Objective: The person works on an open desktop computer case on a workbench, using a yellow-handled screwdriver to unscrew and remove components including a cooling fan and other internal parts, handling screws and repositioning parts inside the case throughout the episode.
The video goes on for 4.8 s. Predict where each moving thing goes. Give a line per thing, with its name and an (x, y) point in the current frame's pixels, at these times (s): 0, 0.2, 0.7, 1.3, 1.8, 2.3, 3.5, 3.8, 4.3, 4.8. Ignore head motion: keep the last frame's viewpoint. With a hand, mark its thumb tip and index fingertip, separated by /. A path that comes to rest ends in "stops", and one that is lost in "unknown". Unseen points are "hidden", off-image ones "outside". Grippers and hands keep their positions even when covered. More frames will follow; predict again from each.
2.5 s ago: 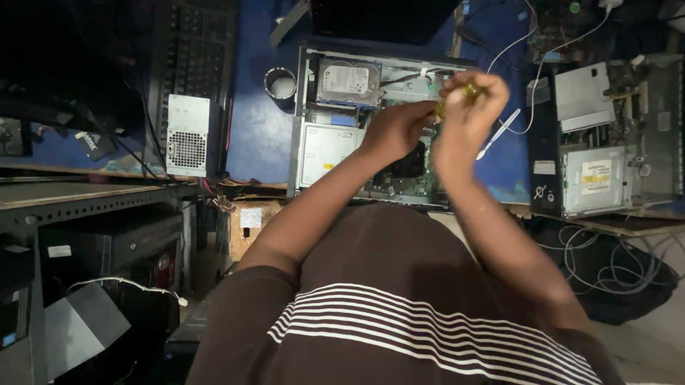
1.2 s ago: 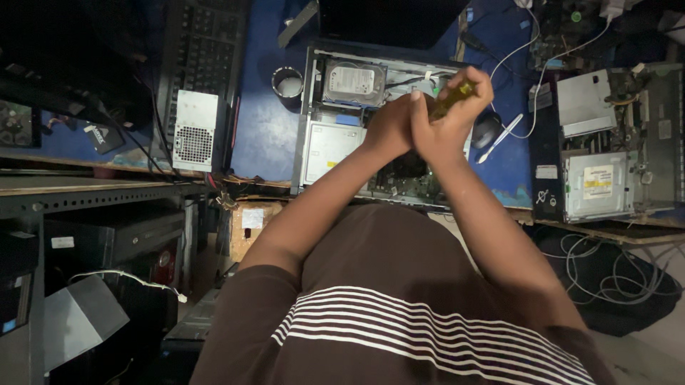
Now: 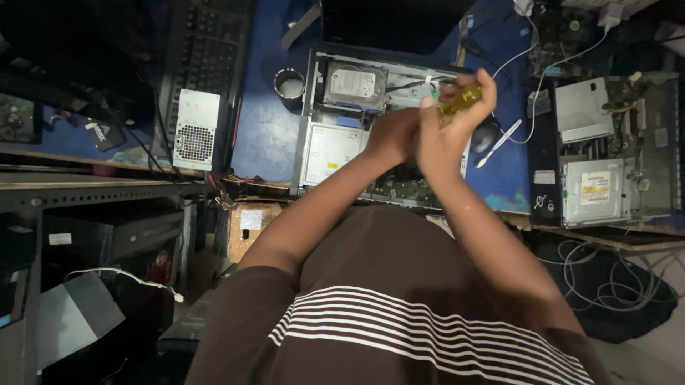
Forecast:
yellow-handled screwdriver: (452, 106) (449, 106) (464, 101) (453, 112) (462, 102) (453, 112) (438, 120) (442, 120) (440, 123) (435, 115)
right hand: (428, 101)/(476, 76) (416, 104)/(478, 79) (489, 64)/(467, 114) (431, 110)/(481, 86) (451, 87)/(449, 97) (461, 84)/(459, 120) (451, 88)/(448, 108) (400, 130)/(457, 105) (453, 95)/(462, 127) (412, 123)/(454, 102)

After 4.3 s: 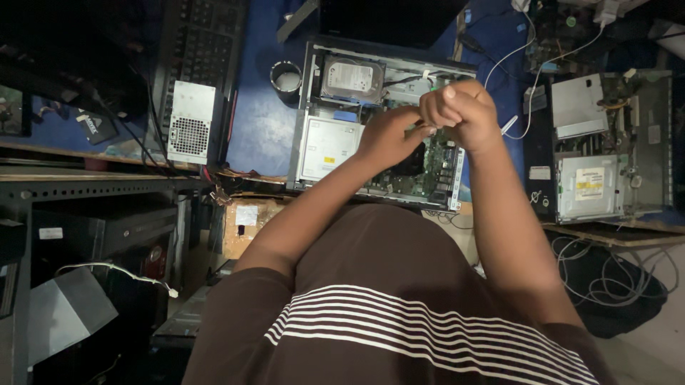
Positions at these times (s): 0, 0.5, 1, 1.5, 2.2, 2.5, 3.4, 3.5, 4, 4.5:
yellow-handled screwdriver: (439, 118) (434, 109) (453, 110) (441, 107) (436, 113) (436, 114) (438, 101) (424, 108) (424, 122) (430, 120)
left hand: (432, 132)/(428, 120) (418, 127)/(426, 112) (431, 132)/(426, 120) (423, 131)/(429, 114) (428, 128)/(430, 119) (425, 129)/(429, 117) (410, 130)/(409, 116) (412, 133)/(409, 121) (417, 139)/(419, 126) (417, 133)/(413, 123)
right hand: (452, 88)/(461, 122) (411, 117)/(453, 95) (465, 80)/(459, 124) (419, 102)/(459, 82) (453, 78)/(451, 117) (405, 116)/(451, 99) (441, 97)/(443, 90) (422, 127)/(455, 99) (442, 102)/(452, 128) (416, 141)/(448, 106)

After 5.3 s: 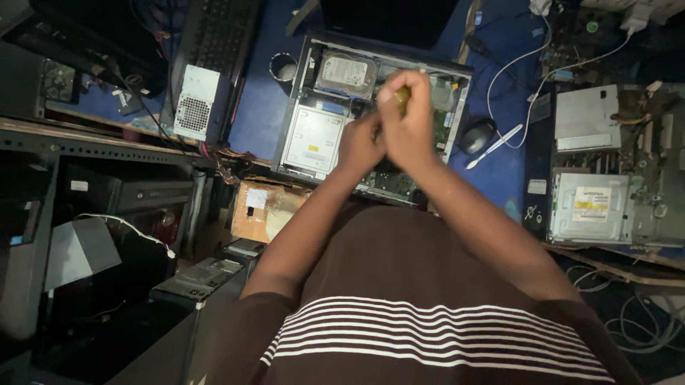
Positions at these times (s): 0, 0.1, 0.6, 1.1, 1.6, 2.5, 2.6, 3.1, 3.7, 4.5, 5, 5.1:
yellow-handled screwdriver: (399, 99) (390, 110) (387, 118) (384, 117) (393, 107) (385, 121) (415, 111) (440, 115) (440, 119) (435, 120) (438, 124) (440, 125)
left hand: (390, 125)/(389, 114) (391, 131)/(391, 116) (394, 133)/(393, 121) (385, 130)/(382, 113) (388, 133)/(388, 122) (397, 129)/(397, 114) (409, 130)/(411, 112) (426, 137)/(429, 125) (426, 140)/(427, 129) (429, 137)/(418, 130) (431, 139)/(425, 128) (432, 141)/(425, 130)
right hand: (382, 93)/(391, 87) (363, 122)/(394, 94) (383, 114)/(409, 128) (347, 136)/(382, 102) (374, 108)/(382, 123) (390, 133)/(393, 116) (409, 124)/(418, 105) (434, 126)/(444, 108) (436, 131)/(443, 113) outside/(645, 382) (548, 373)/(663, 359) (537, 359)/(647, 342)

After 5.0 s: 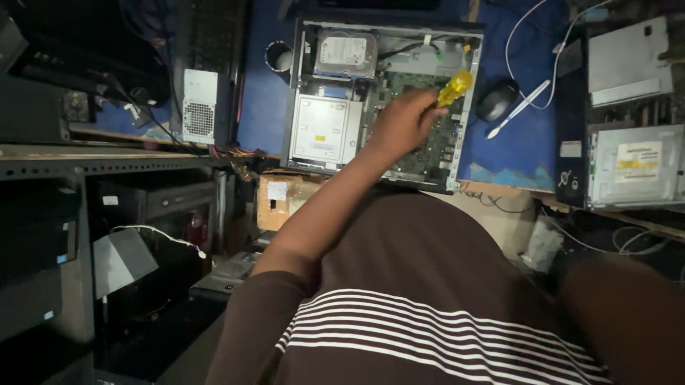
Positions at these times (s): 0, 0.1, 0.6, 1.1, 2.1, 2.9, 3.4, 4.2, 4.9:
yellow-handled screwdriver: (451, 93) (453, 93) (470, 86) (482, 98) (463, 96) (463, 98) (473, 105) (467, 112) (458, 108)
left hand: (445, 111)/(436, 99) (446, 112)/(436, 102) (450, 111)/(446, 100) (447, 119)/(453, 102) (445, 120)/(453, 111) (453, 116)/(456, 108) (446, 121)/(456, 101) (444, 122)/(452, 108) (444, 122)/(452, 110)
right hand: (583, 384)/outside (569, 368)/outside (459, 91)/(515, 51) (463, 85)/(472, 90) (458, 76)/(449, 104) (480, 61)/(471, 103) (444, 95)/(466, 88) (435, 93)/(466, 94) (418, 107)/(463, 90)

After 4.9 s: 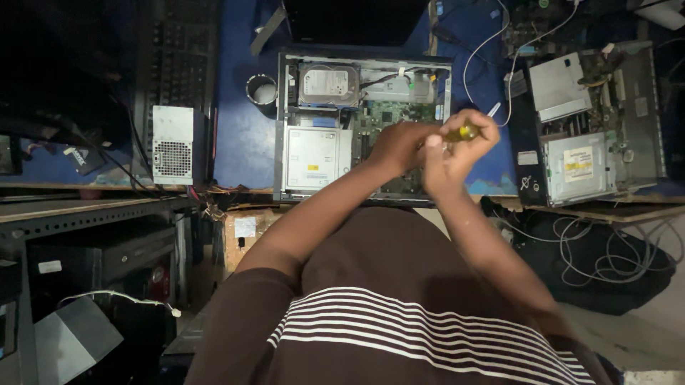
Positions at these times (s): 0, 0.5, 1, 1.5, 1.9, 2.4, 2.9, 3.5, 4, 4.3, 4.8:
yellow-handled screwdriver: (458, 134) (454, 124) (451, 99) (457, 111) (454, 117) (450, 117) (449, 131) (439, 138) (439, 137) (438, 128) (442, 134)
left hand: (436, 146)/(442, 135) (443, 139)/(443, 133) (435, 126)/(436, 110) (434, 130)/(428, 118) (439, 137)/(442, 119) (438, 137)/(436, 120) (435, 142)/(433, 129) (430, 147)/(423, 130) (423, 147)/(417, 130) (424, 145)/(432, 129) (426, 147)/(428, 134)
right hand: (437, 136)/(473, 120) (481, 99)/(466, 127) (461, 98)/(459, 87) (451, 113)/(458, 102) (460, 123)/(467, 101) (455, 128)/(460, 109) (450, 143)/(452, 117) (447, 152)/(447, 126) (438, 151)/(442, 131) (447, 136)/(450, 120) (436, 142)/(442, 122)

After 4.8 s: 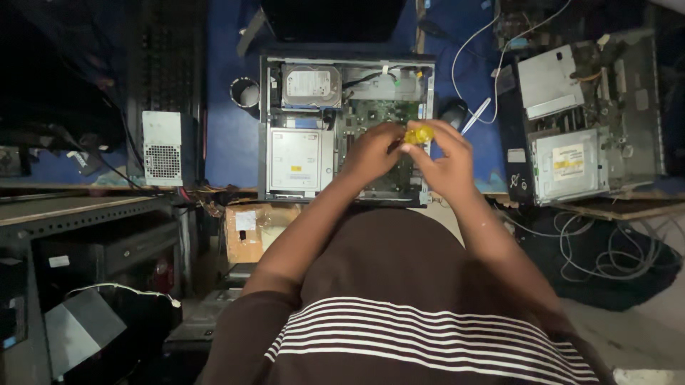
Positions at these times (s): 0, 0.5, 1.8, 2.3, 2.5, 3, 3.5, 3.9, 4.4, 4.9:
yellow-handled screwdriver: (416, 136) (398, 142) (273, 133) (325, 118) (334, 115) (360, 111) (385, 113) (379, 122) (375, 121) (253, 123)
black cooling fan: hidden hidden (369, 160) (370, 160) (371, 160) (370, 158) (372, 160) (372, 160) (370, 160) (400, 151)
left hand: (404, 147)/(405, 135) (395, 146)/(394, 135) (302, 143)/(305, 138) (339, 129)/(341, 122) (347, 129)/(348, 119) (366, 128)/(357, 126) (374, 135)/(371, 129) (375, 135)/(371, 123) (370, 129)/(359, 124) (311, 143)/(313, 136)
right hand: (407, 145)/(411, 125) (409, 155)/(411, 126) (365, 179)/(375, 130) (366, 180)/(374, 130) (367, 179)/(375, 130) (365, 177)/(373, 129) (368, 178)/(377, 129) (365, 177)/(376, 129) (365, 175)/(374, 129) (385, 169)/(419, 126)

